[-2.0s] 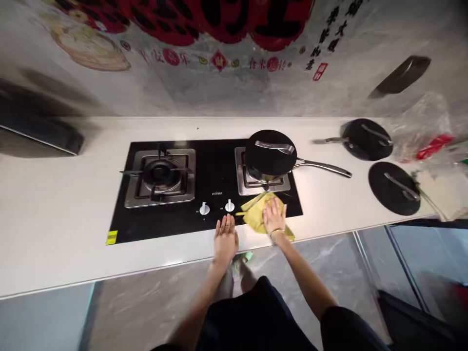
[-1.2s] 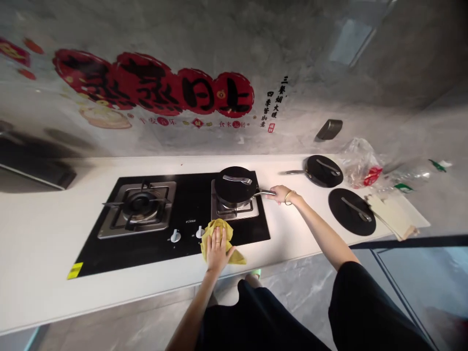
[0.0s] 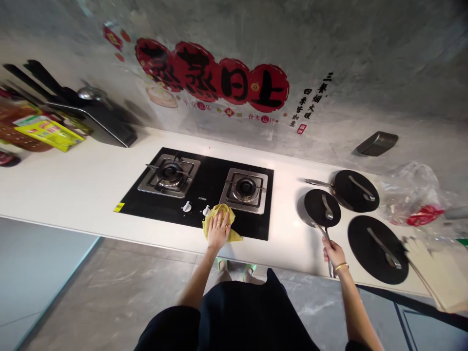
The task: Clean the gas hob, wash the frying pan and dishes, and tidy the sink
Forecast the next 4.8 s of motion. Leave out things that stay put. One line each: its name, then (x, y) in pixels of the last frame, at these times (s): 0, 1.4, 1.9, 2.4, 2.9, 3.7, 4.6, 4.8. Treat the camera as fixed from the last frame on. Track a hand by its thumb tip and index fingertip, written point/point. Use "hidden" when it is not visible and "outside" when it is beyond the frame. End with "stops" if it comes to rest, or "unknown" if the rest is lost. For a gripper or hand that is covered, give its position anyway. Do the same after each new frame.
yellow cleaning cloth: (220, 221) (227, 224) (227, 224) (227, 224) (220, 221) (218, 196) (254, 205) (254, 208)
black square burner grate: (245, 189) (283, 229) (292, 237) (301, 235) stops
left hand: (230, 225)/(228, 214) (272, 208)/(269, 210) (277, 222)/(274, 223) (282, 219)/(282, 212) (205, 224)/(205, 211) (220, 219)/(219, 206) (230, 212)/(226, 198) (230, 212)/(226, 197)
right hand: (323, 238)/(325, 247) (302, 248)/(300, 247) (316, 251)/(313, 249) (324, 248)/(328, 234) (210, 227)/(214, 212) (223, 200)/(227, 191) (260, 200)/(262, 191) (260, 205)/(261, 197)

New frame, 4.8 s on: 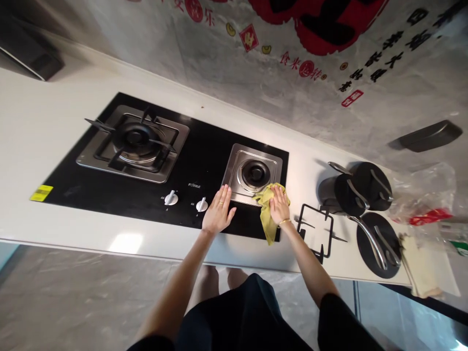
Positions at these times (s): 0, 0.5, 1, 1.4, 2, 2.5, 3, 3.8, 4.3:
yellow cleaning cloth: (271, 207) (278, 175) (236, 143) (278, 160) (246, 149) (236, 147) (223, 166) (227, 182) (287, 179)
right hand: (272, 198)/(271, 187) (275, 169)/(274, 159) (235, 145)/(232, 136) (277, 162)/(274, 152) (247, 154)/(240, 144) (225, 153)/(233, 142) (231, 160)/(232, 160) (222, 185)/(221, 174) (287, 179)/(290, 170)

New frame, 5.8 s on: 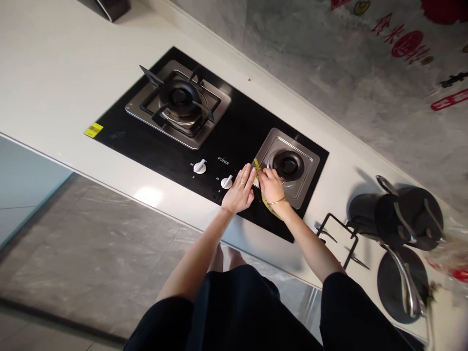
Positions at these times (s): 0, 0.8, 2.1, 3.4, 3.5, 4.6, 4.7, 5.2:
yellow cleaning cloth: (262, 181) (262, 180) (280, 191) (282, 194) (281, 196) (279, 191) (281, 191) (281, 197)

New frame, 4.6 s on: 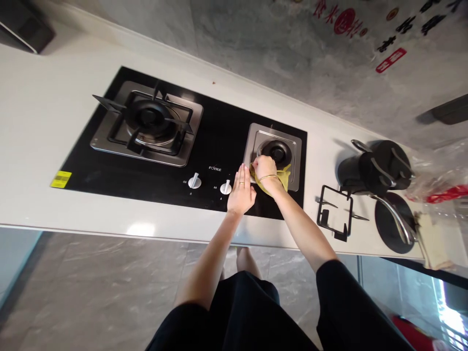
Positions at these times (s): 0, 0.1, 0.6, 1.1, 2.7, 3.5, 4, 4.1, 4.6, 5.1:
yellow cleaning cloth: (276, 179) (278, 179) (279, 185) (305, 198) hidden (390, 74) (315, 46) (271, 19) outside outside
left hand: (251, 188)/(248, 167) (251, 188)/(247, 166) (250, 188)/(247, 166) (251, 187)/(249, 166) outside (309, 65)/(342, 23) (254, 66)/(276, 42) (217, 46)/(239, 24) (153, 28)/outside outside
right hand: (257, 166)/(254, 170) (259, 168)/(256, 172) (254, 170)/(249, 174) (297, 203)/(291, 194) unknown

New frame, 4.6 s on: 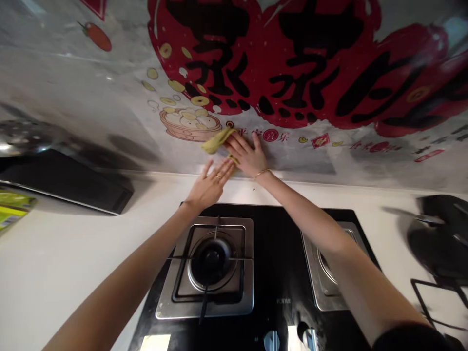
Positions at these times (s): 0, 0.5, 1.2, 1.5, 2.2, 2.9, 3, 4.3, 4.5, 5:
yellow cleaning cloth: (222, 142) (357, 79) (180, 44) (175, 115) hidden outside (105, 72) (302, 189) (313, 195) (246, 191)
left hand: (221, 185)/(237, 165) (264, 162)/(276, 129) (92, 38)/(108, 48) (117, 80)/(130, 95) (102, 129)/(129, 109) (154, 199)/(166, 196) (155, 202)/(167, 200) (279, 199)/(279, 200) (268, 203)/(273, 203) (223, 193)/(230, 190)
right hand: (231, 161)/(222, 145) (315, 99)/(369, 22) (204, 18)/outside (199, 60)/(215, 91) unknown

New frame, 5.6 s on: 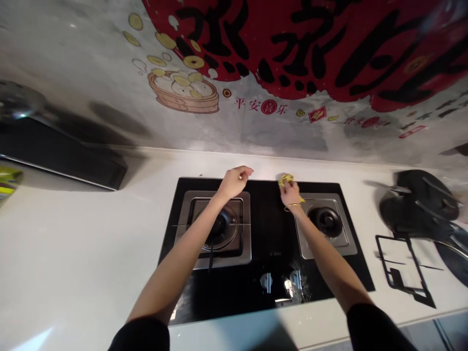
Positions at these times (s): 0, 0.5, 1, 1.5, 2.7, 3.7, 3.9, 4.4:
yellow cleaning cloth: (287, 183) (267, 208) (280, 233) (285, 205) hidden (331, 255) (350, 243) (317, 284)
left hand: (244, 173)/(253, 171) (255, 206)/(263, 199) (270, 225)/(277, 220) (276, 226)/(282, 222) (294, 222)/(297, 221) (322, 265)/(329, 265) (317, 270)/(324, 270) (307, 279)/(313, 276)
right hand: (281, 184)/(280, 179) (273, 213)/(262, 207) (290, 236)/(279, 233) (291, 219)/(278, 210) unknown

